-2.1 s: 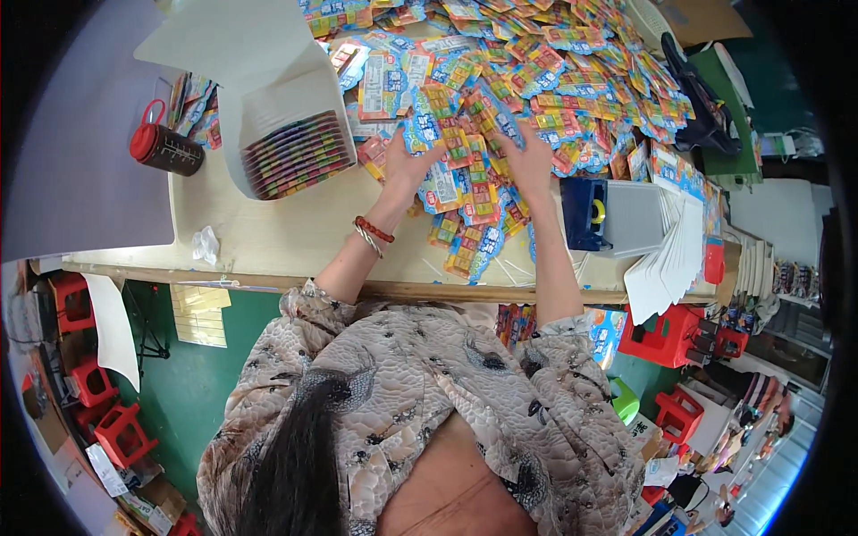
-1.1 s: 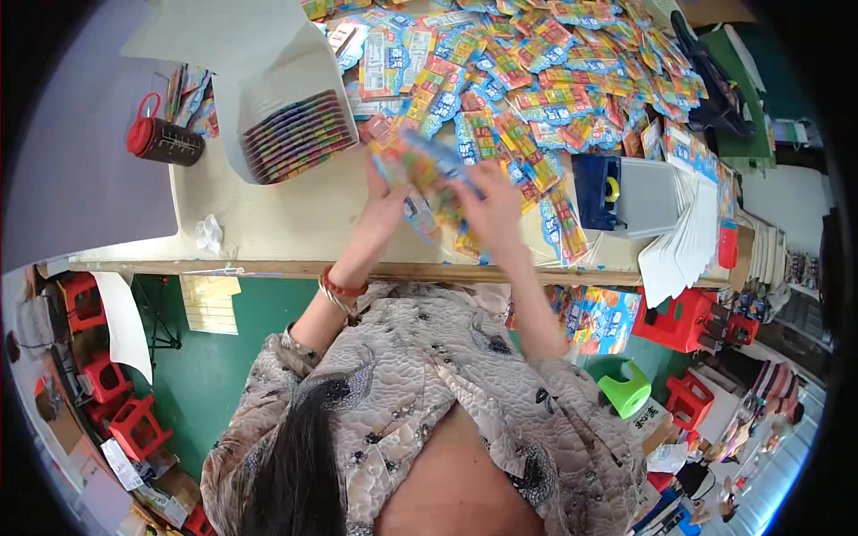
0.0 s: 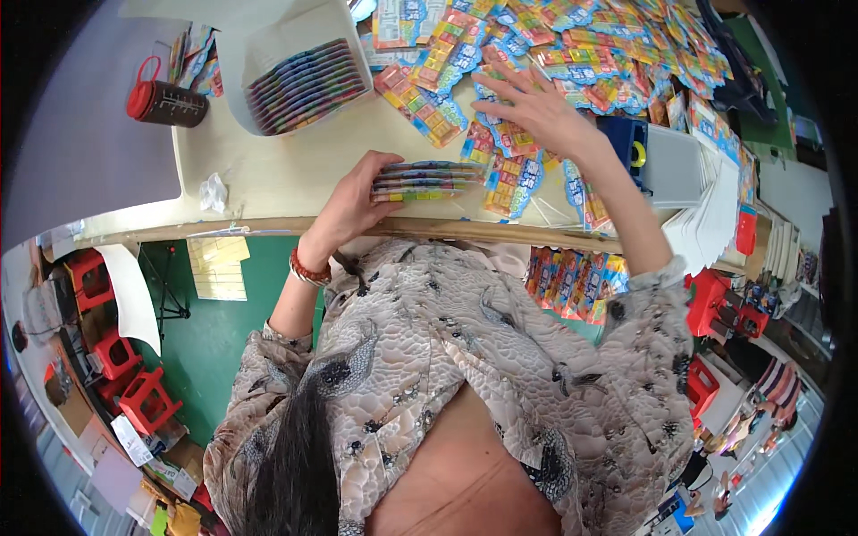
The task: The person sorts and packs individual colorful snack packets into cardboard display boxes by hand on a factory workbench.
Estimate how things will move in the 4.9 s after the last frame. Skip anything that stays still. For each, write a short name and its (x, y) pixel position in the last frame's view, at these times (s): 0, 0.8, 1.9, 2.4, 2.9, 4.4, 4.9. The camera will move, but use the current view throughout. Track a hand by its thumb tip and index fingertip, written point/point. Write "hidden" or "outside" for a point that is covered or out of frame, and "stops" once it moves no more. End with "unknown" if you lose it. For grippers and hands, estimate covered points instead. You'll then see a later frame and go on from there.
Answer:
colorful snack packet: (512, 185) (512, 185) (512, 185) (512, 185) (512, 185) (496, 138) hidden
colorful snack packet: hidden hidden (503, 75) (506, 95) hidden hidden hidden
left hand: (401, 206)/(400, 162) (394, 201)/(363, 133) (400, 215)/(385, 151) (401, 219)/(389, 164) (401, 215)/(389, 156) (403, 219)/(399, 151) (409, 217)/(407, 137)
right hand: (518, 117)/(481, 101) (446, 158)/(438, 152) (461, 144)/(442, 129) (531, 108)/(525, 74) (430, 142)/(434, 121) (506, 149)/(519, 142) (505, 86)/(531, 73)

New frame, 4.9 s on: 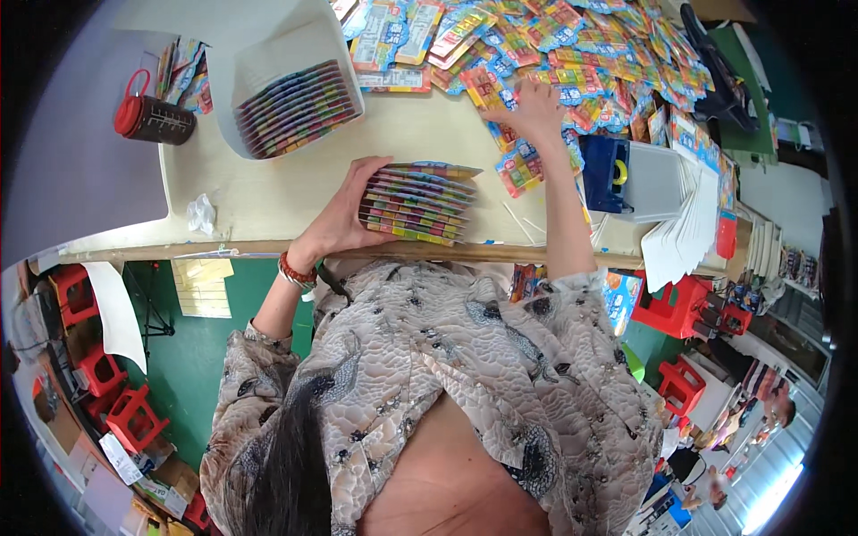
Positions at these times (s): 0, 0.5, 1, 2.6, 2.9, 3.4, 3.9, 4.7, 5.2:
stack of colorful snack packets: (418, 202) (414, 207) (416, 198) (417, 200) (418, 200) (420, 197) (417, 196) (272, 61) (282, 42)
colorful snack packet: (492, 98) (475, 116) (427, 159) hidden hidden hidden hidden hidden hidden
left hand: (394, 237)/(392, 158) (388, 238)/(393, 167) (399, 238)/(356, 135) (396, 235)/(347, 147) (394, 234)/(345, 148) (401, 230)/(354, 143) (402, 229)/(376, 145) (258, 107)/(218, 37) (264, 78)/(255, 18)
right hand: (488, 105)/(513, 91) (481, 121)/(501, 93) (465, 140)/(441, 133) (472, 184)/(465, 150) (473, 182)/(463, 152) (473, 178)/(465, 151) (453, 247)/(458, 152) (346, 80)/outside (324, 60)/outside

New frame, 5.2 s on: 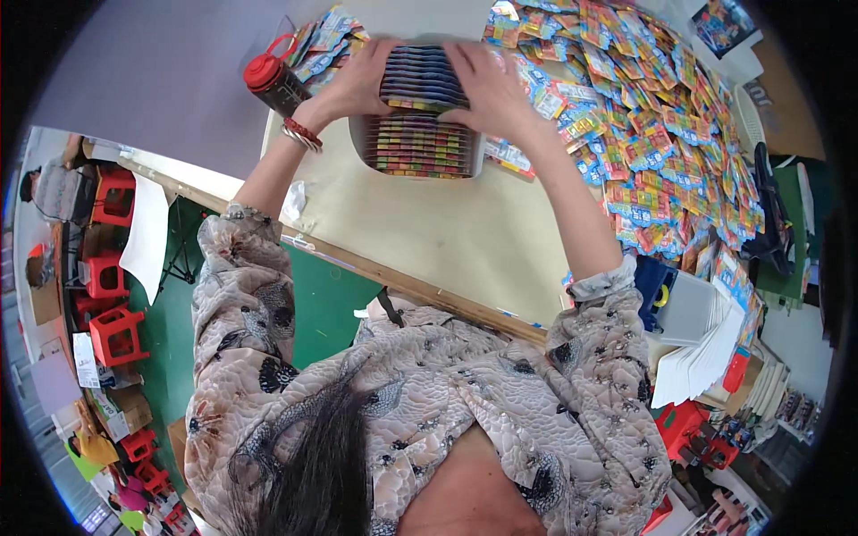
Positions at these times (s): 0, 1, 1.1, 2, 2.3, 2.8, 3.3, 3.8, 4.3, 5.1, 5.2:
blue printed cardboard display box: (417, 123) (417, 123) (429, 111) (506, 229) (502, 225) (512, 231) (527, 235) (525, 233) (509, 219) (501, 216) (501, 215)
left hand: (392, 101)/(406, 43) (417, 86)/(400, 44) (383, 82)/(361, 59) (464, 172)/(479, 160) (465, 169)/(475, 143) (444, 219)/(476, 185) (469, 230)/(481, 197) (469, 234)/(476, 202) (502, 277)/(491, 192) (496, 295)/(502, 252) (491, 300)/(501, 278)
right hand: (451, 110)/(453, 44) (478, 67)/(512, 38) (486, 86)/(511, 55) (514, 227)/(528, 229) (511, 221)/(523, 214) (546, 180)/(537, 168) (516, 179)/(520, 167) (548, 158)/(551, 157) (546, 258)/(549, 254) (531, 275)/(537, 272) (528, 273)/(535, 272)

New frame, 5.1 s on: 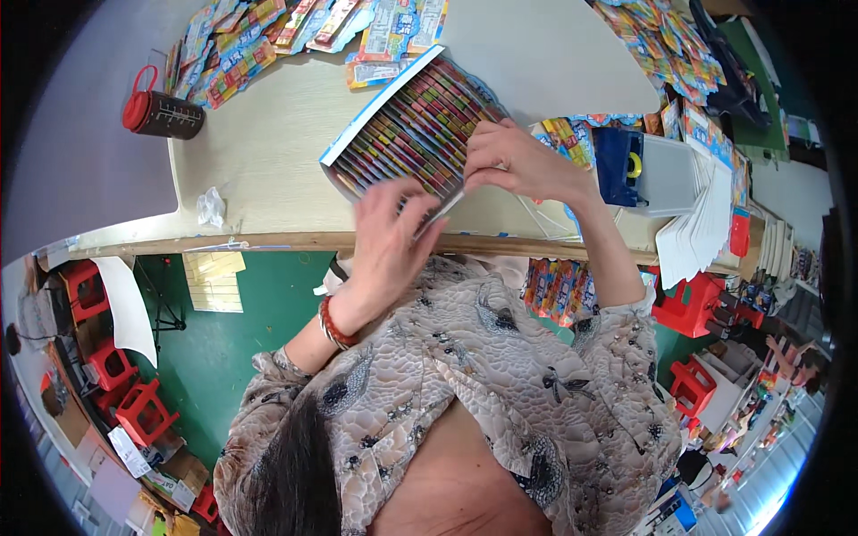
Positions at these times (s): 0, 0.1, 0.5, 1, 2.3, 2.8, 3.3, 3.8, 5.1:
blue printed cardboard display box: (413, 138) (414, 137) (415, 140) (432, 131) (458, 120) (459, 116) (455, 119) (450, 125) (455, 128)
left hand: (440, 225)/(426, 176) (438, 232)/(439, 204) (426, 238)/(436, 200) (454, 228)/(456, 192) (397, 148)/(397, 94) (396, 173)/(413, 115) (386, 170)/(398, 145) (378, 185)/(389, 160) (436, 204)/(465, 196)
right hand: (470, 189)/(478, 183) (467, 188)/(476, 183) (455, 185)/(472, 125) (499, 125)/(526, 105) (492, 195)/(509, 136) (490, 200)/(507, 131) (497, 195)/(494, 163) (476, 207)/(475, 182) (650, 194)/(648, 197)

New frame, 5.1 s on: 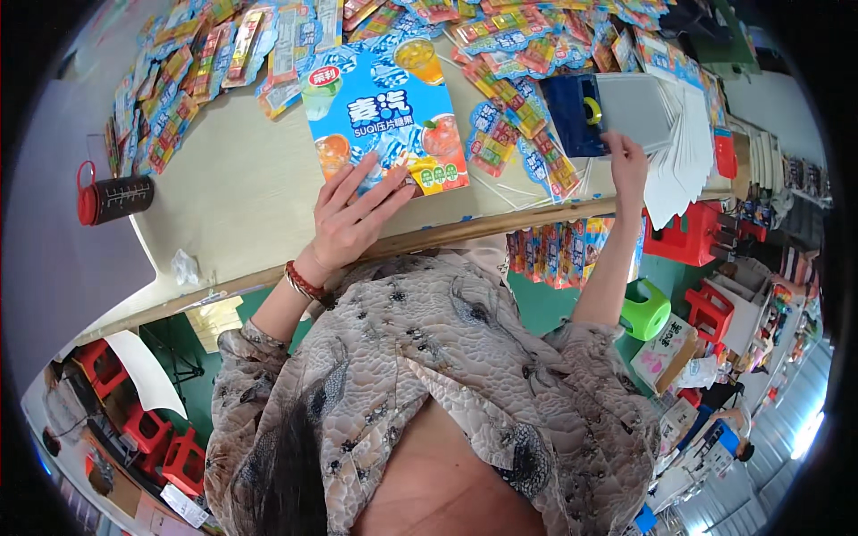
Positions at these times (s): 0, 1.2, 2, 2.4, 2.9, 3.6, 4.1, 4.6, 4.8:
strip of clear tape: (603, 135) (426, 177) (435, 217) (417, 225) (416, 204) (419, 186) (418, 183) (420, 187) (419, 190)
left hand: (385, 201)/(409, 186) (404, 196)/(407, 172) (407, 212)/(408, 188) (405, 204)/(414, 224) (411, 203)/(407, 197) (409, 176)/(407, 170) (401, 203)/(412, 175) (417, 195)/(409, 186) (417, 200)/(412, 191)
right hand: (615, 132)/(614, 135) (431, 185)/(424, 193) (445, 208)/(438, 212) (426, 230)/(422, 237) (419, 216)/(414, 220) (420, 193)/(415, 199) (421, 192)/(412, 197) (421, 200)/(406, 196) (433, 212)/(417, 204)

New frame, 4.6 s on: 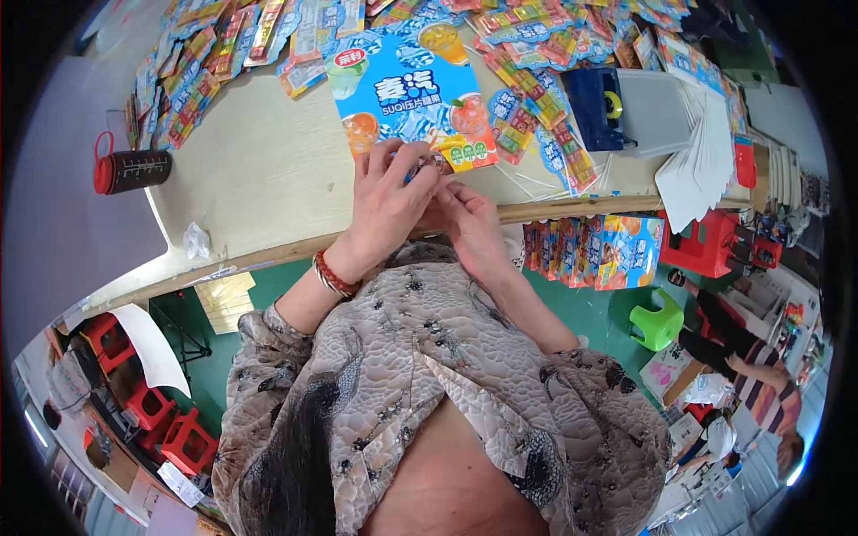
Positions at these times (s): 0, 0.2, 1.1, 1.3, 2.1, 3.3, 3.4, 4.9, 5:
blue printed cardboard display box: (410, 100) (410, 104) (541, 147) (656, 217) (644, 267) hidden hidden hidden hidden
blue printed cardboard display box: (689, 62) (689, 62) (689, 62) (689, 62) (689, 62) (660, 41) (725, 93) (369, 100) (364, 97)
left hand: (438, 182)/(430, 173) (438, 188)/(433, 178) (504, 282)/(501, 161) (571, 341)/(627, 277) (503, 223)/(533, 204) (478, 187)/(500, 164) (481, 183)/(503, 161) (313, 158)/(294, 104) (286, 166)/(254, 116)
right hand: (442, 188)/(427, 183) (454, 202)/(437, 193) (562, 205)/(556, 170) (639, 285)/(632, 254) (644, 293)/(641, 280) (709, 93)/(705, 104) (715, 94)/(711, 105) (438, 76)/(445, 61) (462, 51)/(474, 36)

